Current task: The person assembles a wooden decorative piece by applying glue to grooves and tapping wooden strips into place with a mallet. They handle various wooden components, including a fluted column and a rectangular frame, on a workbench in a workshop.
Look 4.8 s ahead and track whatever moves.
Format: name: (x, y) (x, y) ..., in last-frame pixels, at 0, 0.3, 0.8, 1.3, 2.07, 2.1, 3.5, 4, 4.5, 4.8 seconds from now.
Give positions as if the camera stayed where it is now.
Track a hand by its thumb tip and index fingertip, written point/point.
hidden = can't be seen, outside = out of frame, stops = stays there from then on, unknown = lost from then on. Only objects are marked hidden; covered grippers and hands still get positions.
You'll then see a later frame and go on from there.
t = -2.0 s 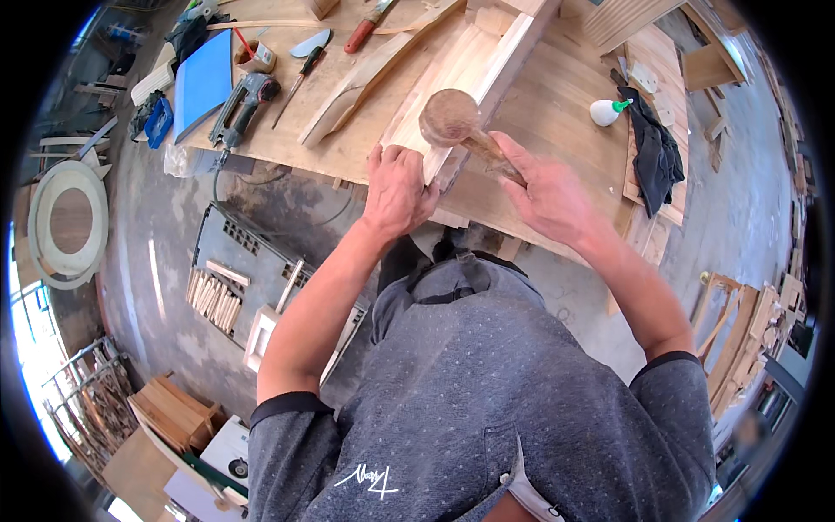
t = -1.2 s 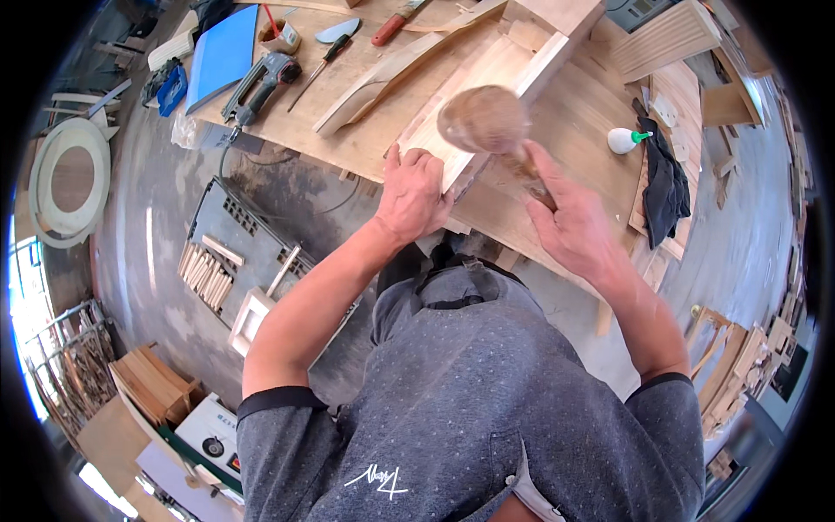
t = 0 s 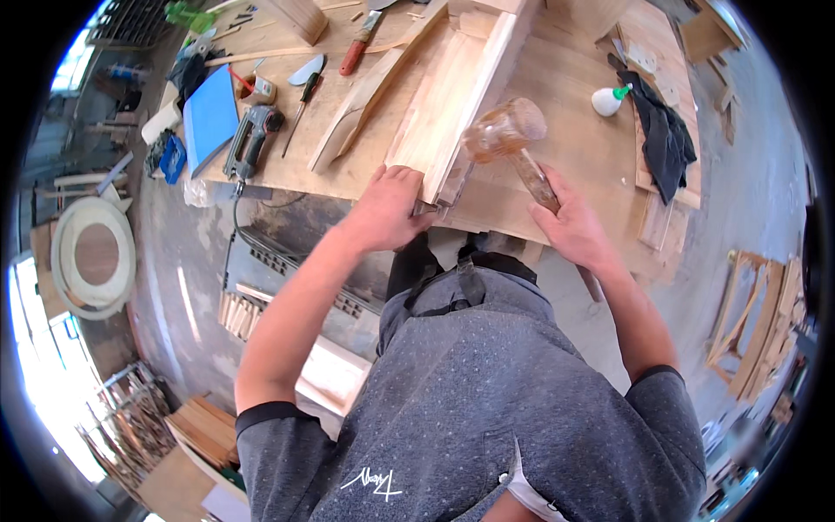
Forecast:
wooden mallet: (519, 157) (527, 213) (467, 246) (477, 233) (507, 278) (481, 261) (531, 187) stops
left hand: (418, 215)/(418, 181) (422, 143)/(469, 145) (437, 158)/(441, 153) (434, 155)/(444, 154) (431, 152)/(444, 153) (432, 151)/(444, 153) (430, 155)/(439, 152) (422, 152)/(439, 151) (435, 155)/(442, 153) (436, 154)/(440, 151)
right hand: (534, 207)/(534, 163) (520, 257)/(527, 230) (450, 281)/(459, 260) (439, 264)/(440, 258) (445, 272)/(450, 267) (426, 262)/(434, 259) (429, 243)/(455, 237) (372, 242)/(372, 242) (377, 242)/(373, 241) (370, 244)/(371, 246)

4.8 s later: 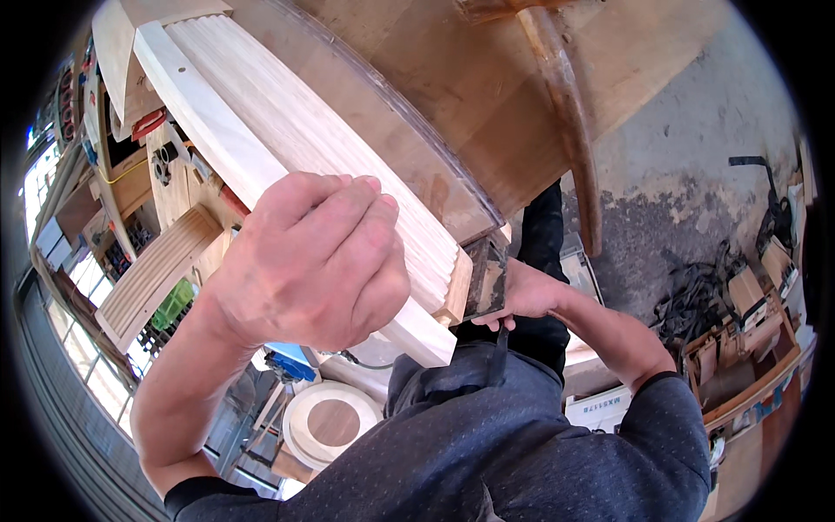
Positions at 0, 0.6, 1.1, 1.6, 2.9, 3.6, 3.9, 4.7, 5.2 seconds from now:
wooden mallet: (549, 59) (549, 59) (571, 65) (530, 265) (483, 429) (469, 433) (485, 431) (525, 426) (556, 401)
fluted wooden column assembly: (300, 157) (299, 156) (308, 157) (308, 157) (254, 174) (287, 142) (293, 144) (268, 151) (274, 163)
left hand: (374, 244)/(367, 246) (376, 247)/(381, 236) (375, 240)/(376, 239) (378, 237)/(378, 236) (390, 232)/(372, 244) (427, 206)/(411, 208) (427, 201)/(418, 200) (406, 240)/(410, 221) (380, 262)/(397, 251)
right hand: (475, 319)/(480, 311) (505, 290)/(515, 261) (593, 194)/(604, 158) (516, 326)/(530, 281) (545, 379)/(550, 344) (570, 394)/(586, 377) (577, 396)/(592, 372) (571, 382)/(591, 336) (553, 379)/(558, 336)

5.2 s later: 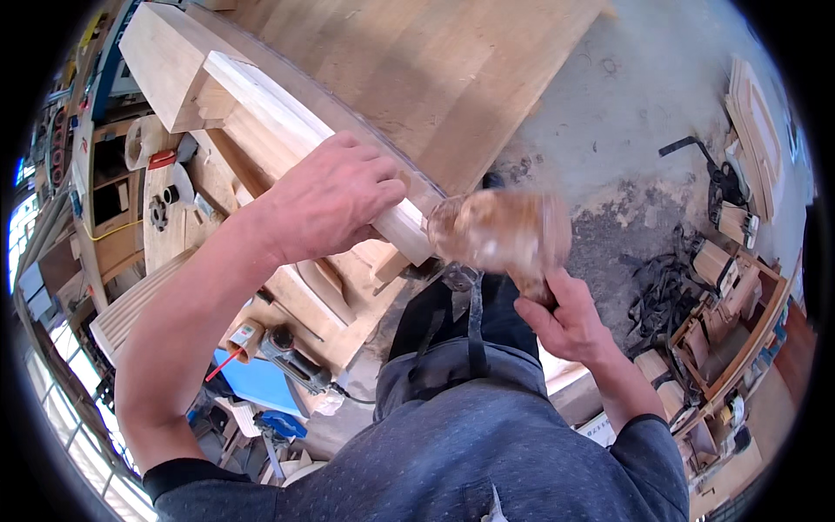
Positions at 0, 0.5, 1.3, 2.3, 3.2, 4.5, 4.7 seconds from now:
wooden mallet: (509, 245) (504, 242) (537, 223) (595, 225) (517, 206) (517, 196) (466, 223)
fluted wooden column assembly: (307, 150) (303, 176) (328, 166) (324, 167) (297, 159) (315, 149) (317, 143)
left hand: (371, 225)/(384, 204) (366, 220)/(302, 184) (434, 254)/(370, 177) (428, 257)/(371, 179) (377, 217)/(383, 183) (341, 224)/(371, 199) (352, 228)/(365, 203)
right hand: (523, 302)/(514, 266) (522, 306)/(523, 258) (544, 292)/(552, 272) (555, 293)/(565, 289) (513, 272)/(519, 260) (489, 278)/(495, 266) (479, 284)/(484, 272)

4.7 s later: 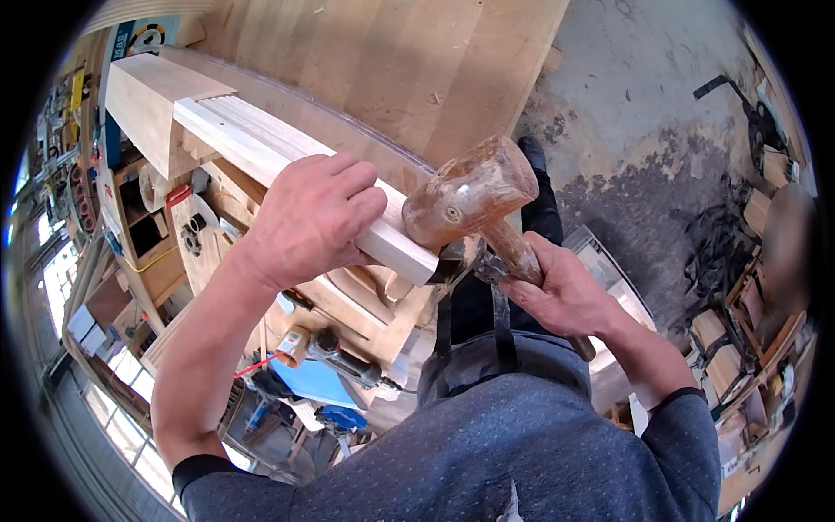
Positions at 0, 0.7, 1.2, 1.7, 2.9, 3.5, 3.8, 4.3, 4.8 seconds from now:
wooden mallet: (485, 213) (511, 198) (477, 287) (548, 289) (137, 83) (164, 60) (171, 55) (309, 117) (408, 207)
fluted wooden column assembly: (300, 163) (291, 171) (273, 187) (300, 181) (294, 168) (299, 160) (296, 159) (299, 173) (301, 165)
left hand: (359, 240)/(362, 217) (368, 232)/(361, 209) (385, 214)/(378, 197) (402, 237)/(395, 188) (411, 179)/(319, 169) (427, 183)/(322, 166) (429, 185)/(322, 167) (465, 226)/(384, 224) (468, 222)/(410, 235)
right hand: (507, 281)/(513, 265) (508, 274)/(514, 263) (533, 313)/(525, 271) (544, 317)/(549, 290) (194, 94)/(174, 58) (217, 79)/(200, 47) (223, 73)/(205, 43) (392, 104)/(355, 79) (487, 149)/(421, 137)

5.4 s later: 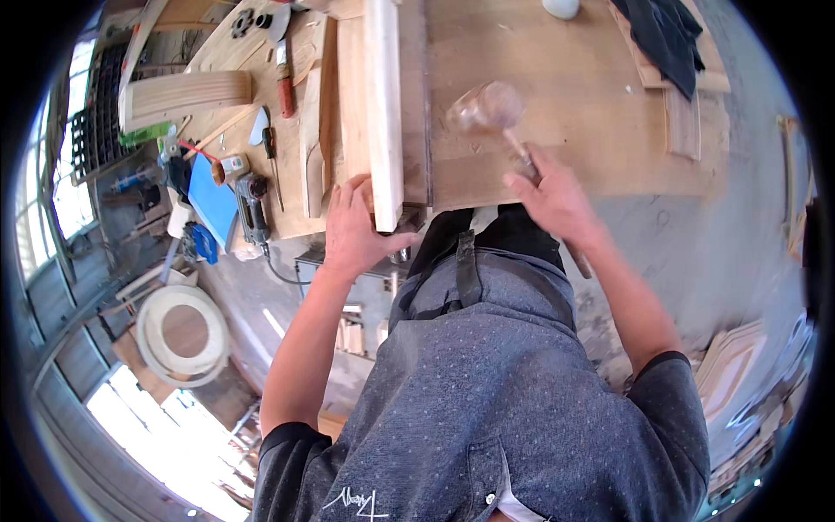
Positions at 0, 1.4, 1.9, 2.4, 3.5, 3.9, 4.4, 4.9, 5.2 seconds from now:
wooden mallet: (502, 130) (555, 100) stops
fluted wooden column assembly: (369, 111) (381, 96) (390, 106) (390, 98) (403, 104) (422, 103) (411, 105) (370, 75) (359, 98)
left hand: (408, 236)/(376, 183) (385, 151)/(361, 138) (370, 236)/(369, 236) (438, 236)/(445, 237) (416, 233)/(431, 235) (412, 239)/(431, 240) (345, 184)/(344, 164) (341, 157)/(325, 88) (351, 170)/(308, 107)
right hand: (511, 179)/(517, 158) (378, 111)/(405, 79) (403, 115)/(422, 87) (403, 102)/(417, 77) (422, 98)/(423, 86) (443, 100)/(433, 95) (428, 94)/(421, 91) (404, 71)/(411, 65) (365, 106)/(365, 92)

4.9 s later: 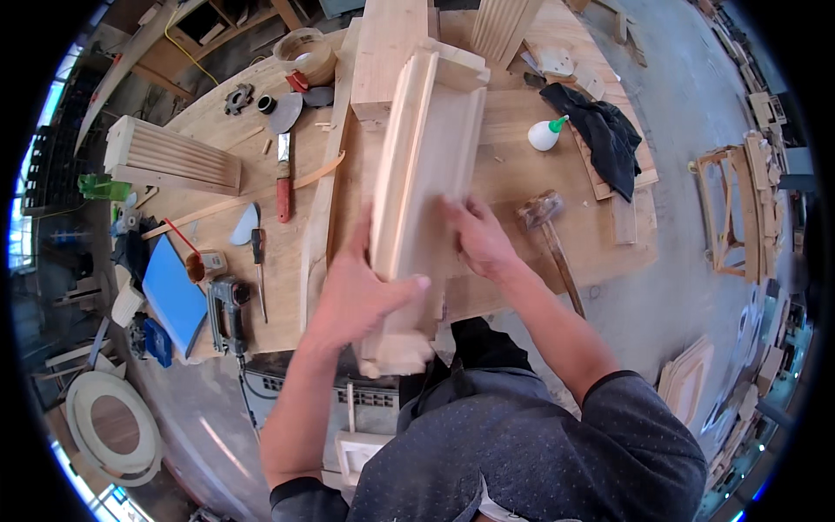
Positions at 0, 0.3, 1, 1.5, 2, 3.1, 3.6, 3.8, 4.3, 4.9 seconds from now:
wooden mallet: (548, 231) (548, 231) (548, 231) (548, 231) (548, 231) (548, 231) (548, 231) (545, 222) (575, 137) (564, 127)
fluted wooden column assembly: (420, 202) (391, 220) (385, 213) (387, 205) (380, 220) (450, 199) (492, 206) stops
left hand: (425, 281)/(381, 207) (383, 289)/(347, 222) (398, 287)/(348, 225) (402, 269)/(352, 203) (393, 267)/(339, 203) (475, 272)/(395, 217) (513, 255)/(455, 212) (517, 234)/(463, 182) stops
right hand: (443, 201)/(435, 192) (395, 228)/(386, 212) (425, 171)/(408, 174) (433, 152)/(417, 156) (430, 150)/(412, 158) (483, 143)/(465, 149) (532, 183)/(527, 181) (545, 249)/(555, 231) (573, 202)/(579, 169) (549, 182)/(553, 143)

